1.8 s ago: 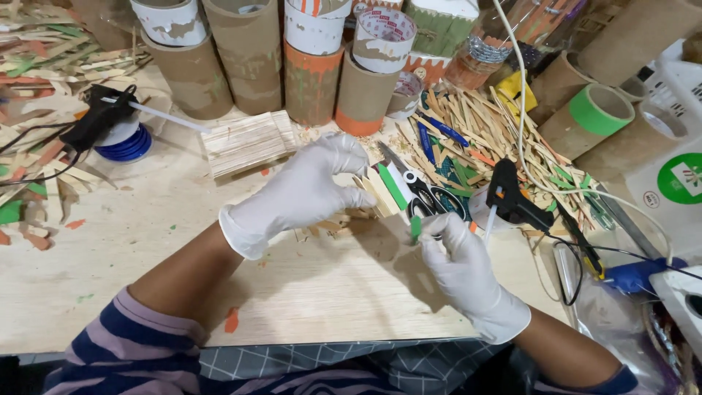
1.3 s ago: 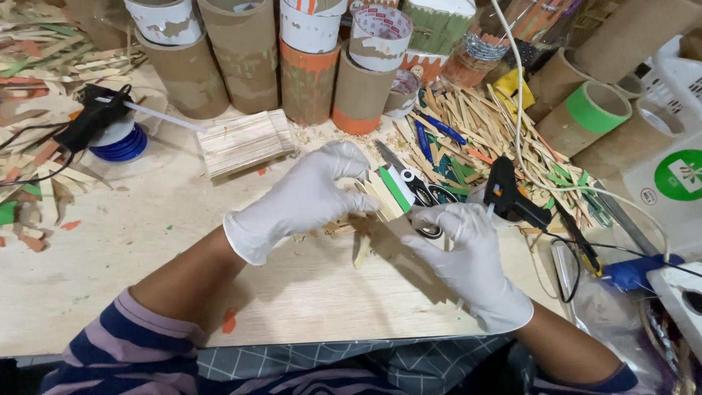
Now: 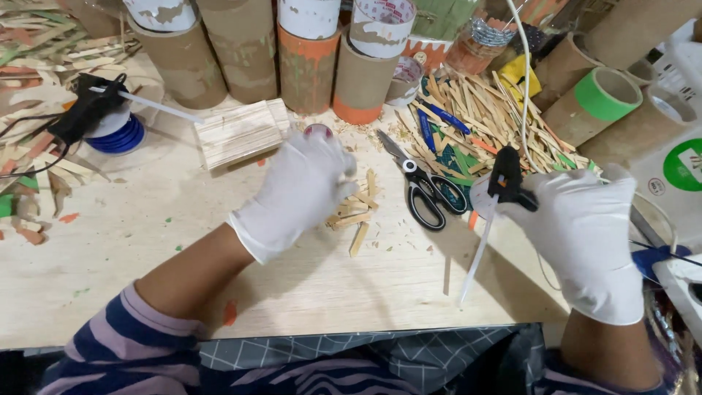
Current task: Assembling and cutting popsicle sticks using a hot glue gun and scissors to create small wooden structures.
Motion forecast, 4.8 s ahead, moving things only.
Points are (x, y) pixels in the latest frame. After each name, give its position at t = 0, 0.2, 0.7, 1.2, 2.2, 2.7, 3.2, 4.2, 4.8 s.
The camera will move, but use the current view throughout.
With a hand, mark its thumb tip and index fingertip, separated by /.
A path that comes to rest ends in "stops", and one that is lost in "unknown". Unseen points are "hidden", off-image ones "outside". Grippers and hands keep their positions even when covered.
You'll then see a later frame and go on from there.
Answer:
black hot glue gun with orange trigger: (508, 181) (508, 181) (513, 178) (528, 134) (488, 152) (488, 167) (474, 181) stops
green popsicle stick piece: (358, 239) (361, 237) (369, 231) (364, 243) (395, 191) (386, 174) (400, 181) stops
left hand: (355, 187)/(339, 173) (362, 250)/(341, 247) (314, 235)/(334, 250) (315, 236)/(326, 245) (379, 205)/(383, 189) (373, 188)/(371, 148) (383, 197)/(370, 157) stops
right hand: (494, 206)/(544, 208) (519, 214)/(562, 186) (513, 206)/(538, 190) (530, 168)/(543, 130) (483, 172)/(482, 186) (470, 182)/(469, 207) (464, 201)/(466, 232) (460, 203)/(464, 241) (465, 208)/(465, 236)

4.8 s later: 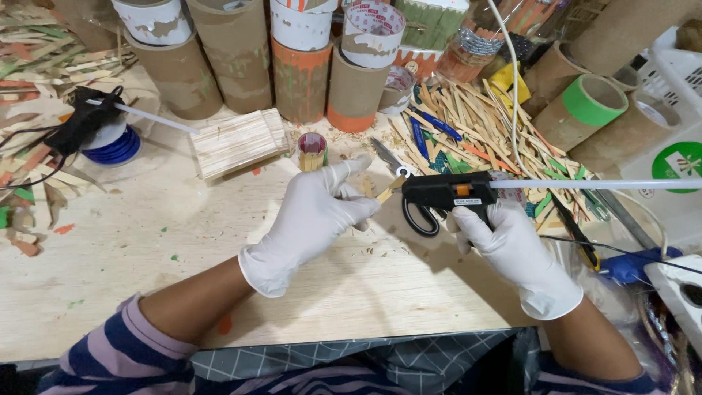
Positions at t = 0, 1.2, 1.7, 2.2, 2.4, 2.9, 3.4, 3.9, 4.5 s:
small tube covered with popsicle sticks: (313, 151) (313, 151) (313, 151) (313, 151) (324, 157) (322, 152) (382, 186) (401, 202) (409, 215)
black hot glue gun with orange trigger: (452, 192) (497, 183) (504, 190) stops
green popsicle stick piece: (389, 191) (374, 157) (407, 201) (434, 210) (447, 190) (443, 188) (419, 227) (416, 224) (423, 213)
left hand: (373, 208)/(364, 165) (356, 176)/(349, 129) (389, 217)/(386, 169) (372, 185)/(370, 169) (330, 176)/(332, 135) (322, 172)/(319, 158) (384, 186)/(378, 184) (391, 225)/(396, 193) (379, 220)/(388, 214)
right hand: (455, 214)/(456, 241) (497, 209)/(517, 194) (447, 209)/(454, 181) (461, 212)/(456, 204) (462, 194)/(470, 194) (453, 196)/(460, 186) (413, 233)/(418, 227) (409, 234)/(415, 227) (428, 232)/(433, 228)

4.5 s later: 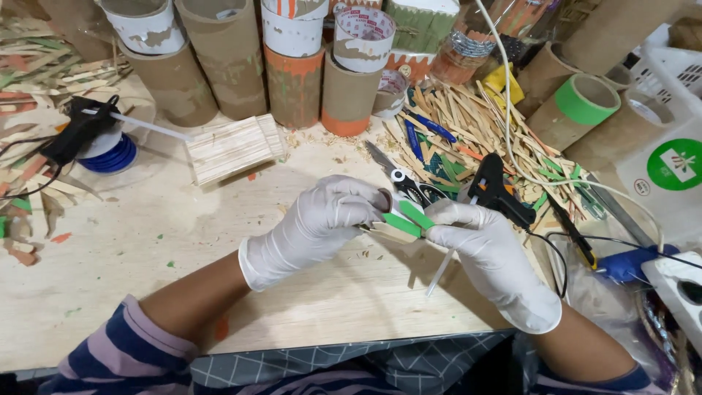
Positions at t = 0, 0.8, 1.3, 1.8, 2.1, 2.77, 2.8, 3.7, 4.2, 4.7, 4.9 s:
green popsicle stick piece: (416, 215) (409, 228) (411, 216) (408, 225) (411, 219) (400, 221) (401, 221) (398, 226) stops
left hand: (372, 223)/(380, 217) (384, 234)/(393, 211) (369, 231)/(388, 222) (375, 230)/(386, 228) (376, 234)/(387, 223) (401, 226)/(388, 215) (401, 226)/(389, 215) (398, 235)/(387, 218) (399, 245)/(389, 228) (394, 230)/(385, 214) (398, 232)/(389, 218)
right hand: (422, 234)/(427, 230) (411, 242)/(414, 238) (413, 235)/(419, 237) (420, 243)/(426, 243) (421, 237)/(426, 238) (402, 241)/(411, 242) (401, 241)/(410, 242) (408, 235)/(428, 231) (404, 240)/(437, 238) (406, 245)/(439, 246) (405, 247)/(442, 249)

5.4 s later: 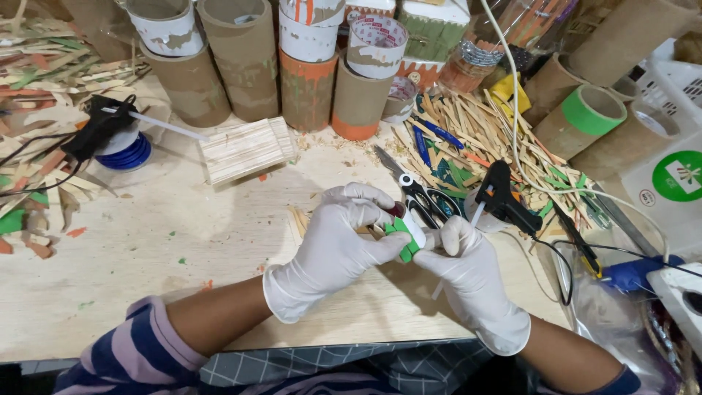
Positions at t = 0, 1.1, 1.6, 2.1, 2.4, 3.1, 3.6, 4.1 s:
small tube covered with popsicle sticks: (406, 232) (339, 165) (334, 164) (332, 161) (325, 167) (321, 157) stops
green popsicle stick piece: (405, 234) (348, 159) (342, 159) (341, 165) (333, 172) stops
left hand: (405, 238)/(398, 232) (329, 165)/(333, 150) (322, 157)/(331, 161) (326, 173)/(331, 169) (322, 177)/(329, 165) (264, 181)/(279, 144) (285, 181)/(291, 143) (290, 179)/(297, 148)
right hand: (414, 255)/(454, 252) (389, 273)/(401, 273) (364, 327)/(361, 309) (371, 268)/(386, 264) (391, 217)/(402, 215) (377, 255)/(371, 242) (372, 247)/(377, 244) (380, 212)/(378, 199)

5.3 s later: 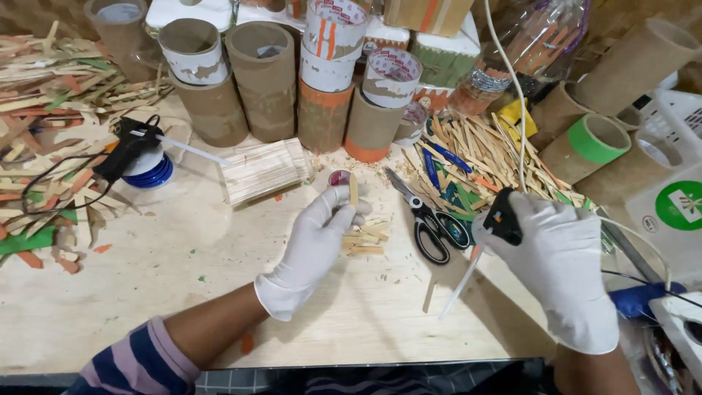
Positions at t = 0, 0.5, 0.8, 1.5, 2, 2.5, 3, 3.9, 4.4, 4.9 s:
black hot glue gun with orange trigger: (503, 217) (507, 218) (511, 218) (523, 181) (502, 214) (501, 222) (498, 224) (498, 226) (492, 228) (516, 194)
plain pointed popsicle stick piece: (353, 190) (376, 127) (379, 135) (406, 158) (432, 190) (436, 199) (439, 201) (436, 201) (434, 201) (410, 173)
left hand: (351, 205)/(366, 190) (366, 140)/(381, 143) (363, 151)/(381, 132) (397, 182)/(401, 163) (421, 213)/(420, 165) (414, 223)/(427, 161) (417, 224)/(427, 161) (418, 225)/(422, 159) (407, 226)/(419, 159) (388, 197)/(391, 128)
right hand: (478, 232)/(518, 209) (488, 250)/(520, 223) (507, 248)/(523, 218) (518, 205)/(503, 183) (500, 233)/(492, 266) (500, 243)/(475, 247) (500, 245)/(477, 252) (495, 246)/(483, 262) (490, 246)/(482, 253) (512, 217)/(506, 201)

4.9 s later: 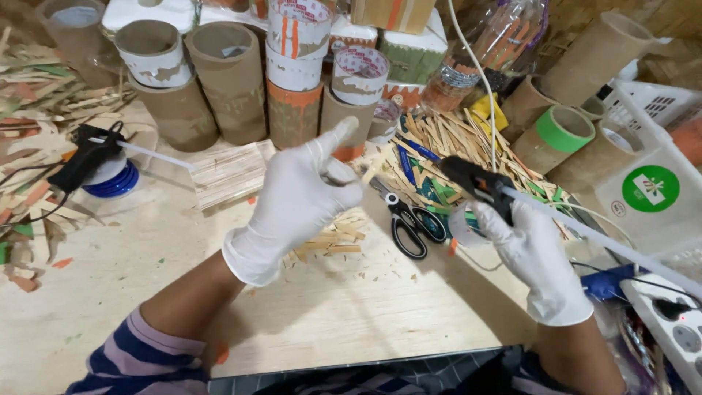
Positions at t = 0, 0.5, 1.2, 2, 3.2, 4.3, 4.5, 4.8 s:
small tube covered with popsicle sticks: (309, 178) (309, 178) (309, 178) (324, 190) (389, 257) (395, 257) stops
black hot glue gun with orange trigger: (480, 184) (489, 206) (493, 212) stops
green popsicle stick piece: hidden hidden (324, 199) (329, 194) (392, 263) (399, 268) stops
plain pointed popsicle stick piece: (374, 168) (361, 167) (406, 270) (444, 245) (399, 255) stops
left hand: (352, 192)/(352, 124) (352, 190)/(345, 145) (393, 281)/(388, 223) (333, 207)/(319, 182) (395, 272)/(387, 250) (396, 261)/(393, 253) (400, 264)/(391, 254) (401, 266)/(393, 256)
right hand: (478, 207)/(473, 193) (500, 226)/(510, 197) (402, 289)/(401, 285) (434, 261)/(433, 255) (405, 270)/(407, 258) (409, 268)/(411, 257) (408, 260)/(413, 255) (410, 267)/(433, 267)

